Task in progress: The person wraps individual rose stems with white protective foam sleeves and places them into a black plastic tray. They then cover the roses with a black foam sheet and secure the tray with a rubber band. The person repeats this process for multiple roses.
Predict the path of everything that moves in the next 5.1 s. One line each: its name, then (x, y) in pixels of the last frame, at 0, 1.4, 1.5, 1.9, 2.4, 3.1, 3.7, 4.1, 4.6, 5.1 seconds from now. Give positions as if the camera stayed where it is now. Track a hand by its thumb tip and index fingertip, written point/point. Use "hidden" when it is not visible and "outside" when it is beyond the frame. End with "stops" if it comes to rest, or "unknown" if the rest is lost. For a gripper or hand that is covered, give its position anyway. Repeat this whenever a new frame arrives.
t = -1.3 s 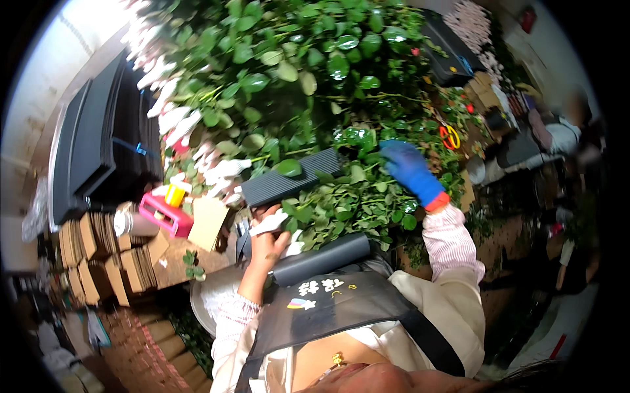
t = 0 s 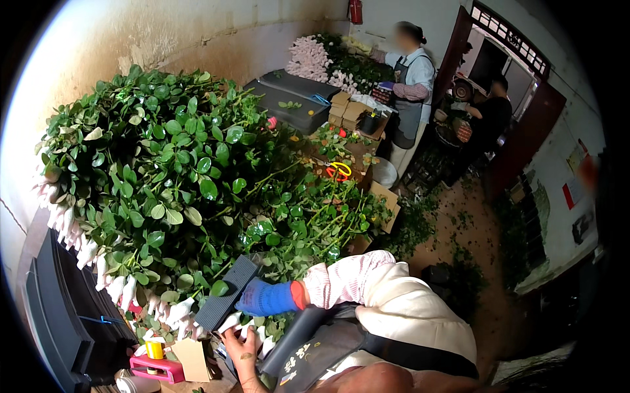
white foam sleeves: (230, 322) (209, 351) (208, 353) (224, 350) (245, 347) (240, 368) (256, 356) outside hidden hidden
bunch of pale pink roses: (279, 295) (266, 310) (267, 307) (271, 307) (271, 309) (271, 311) (280, 300) (280, 299) stops
left hand: (250, 329)/(234, 323) (218, 340)/(224, 344) (214, 345)/(219, 349) (236, 334)/(236, 333) (249, 342)/(248, 346) (247, 358)/(240, 357) (261, 347)/(268, 351) outside (260, 351)/(232, 332) (265, 345)/(238, 328)
right hand: (247, 308)/(243, 303) (248, 318)/(245, 311) (251, 320)/(246, 310) (253, 319)/(248, 311) (257, 320)/(248, 312) (268, 334)/(259, 323) (283, 337)/(278, 327) (285, 334)/(282, 323) (283, 329)/(283, 317) (285, 327)/(283, 324)

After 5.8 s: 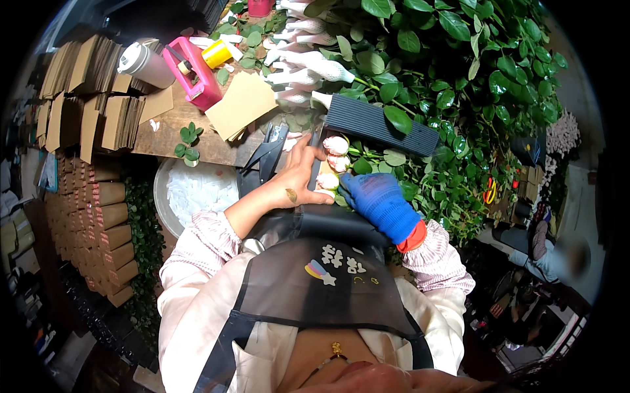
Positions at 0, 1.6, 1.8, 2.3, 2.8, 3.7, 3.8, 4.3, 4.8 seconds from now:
black corrugated wrapping sheet: (340, 223) (340, 223) (340, 223) (340, 223) (340, 223) (349, 223) (341, 216) (325, 164) (341, 186)
bunch of pale pink roses: (372, 172) (361, 181) (362, 182) (366, 184) (367, 188) (408, 203) (404, 199) (449, 206) (449, 206)
left hand: (327, 200)/(324, 154) (334, 176)/(326, 161) (333, 176)/(320, 151) (333, 159)/(324, 145) (331, 158)/(322, 146) (317, 144)/(304, 131) (316, 138)/(305, 128) (285, 122)/(279, 118) (335, 184)/(349, 147)
right hand: (343, 191)/(351, 181) (353, 158)/(354, 149) (354, 167)/(354, 156) (354, 167)/(352, 146) (350, 165)/(346, 143) (392, 230)/(397, 225) (369, 264)/(373, 250) (340, 177)/(350, 158) (349, 187)/(354, 171)

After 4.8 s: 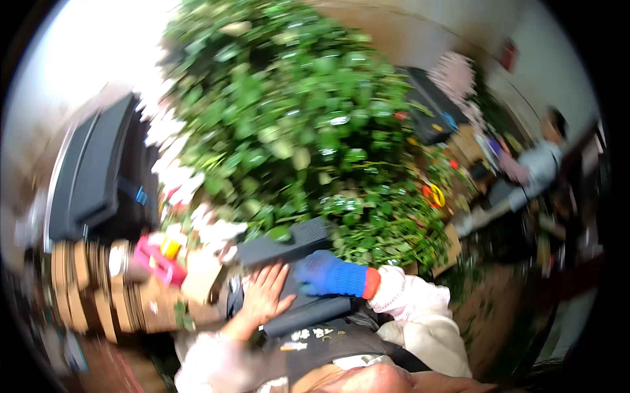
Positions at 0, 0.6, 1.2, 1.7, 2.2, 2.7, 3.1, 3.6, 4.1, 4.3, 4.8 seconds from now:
black corrugated wrapping sheet: (298, 295) (297, 315) (297, 310) (301, 291) (315, 280) (313, 283) (317, 286) stops
brown cardboard piece: (202, 276) (200, 280) (221, 287) (282, 286) (290, 282) (285, 289) (289, 288) (285, 275) stops
rose with white sleeve: hidden hidden hidden hidden hidden (309, 194) (303, 182) (345, 283) (343, 284) (340, 284) (338, 296)
rose with white sleeve: hidden hidden hidden hidden hidden hidden hidden hidden hidden (290, 206) (346, 272)
left hand: (293, 296)/(284, 266) (298, 298)/(297, 275) (295, 292)/(292, 267) (259, 294)/(261, 282) (280, 298)/(281, 292) (266, 297)/(267, 292) (267, 295)/(269, 290) (286, 315)/(279, 287) (285, 314)/(285, 301) (286, 315)/(286, 301) (287, 314)/(269, 275)
right hand: (304, 292)/(301, 279) (208, 275)/(196, 267) (243, 296)/(234, 283) (286, 288)/(308, 290) (330, 214)/(332, 203) (341, 188)/(336, 180) (335, 178)/(330, 168) (393, 267)/(385, 265) (320, 178)/(319, 166) (325, 180)/(323, 174) (412, 246)/(400, 240)

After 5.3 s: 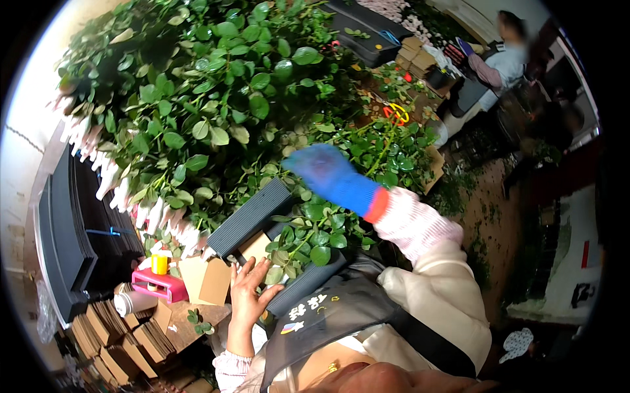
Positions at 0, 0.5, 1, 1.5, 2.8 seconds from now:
rose with white sleeve: (251, 187) (285, 209) (308, 225) stops
rose with white sleeve: hidden hidden (237, 197) (244, 189) (301, 217)
left hand: (281, 288)/(268, 263) (275, 277)/(264, 263) (273, 278)/(262, 260) (265, 264)/(261, 260) (256, 265)/(252, 258)
right hand: (303, 171)/(289, 164) (342, 168)/(318, 161) (325, 174)/(312, 166) (286, 155)/(276, 150) (280, 167)/(262, 176)

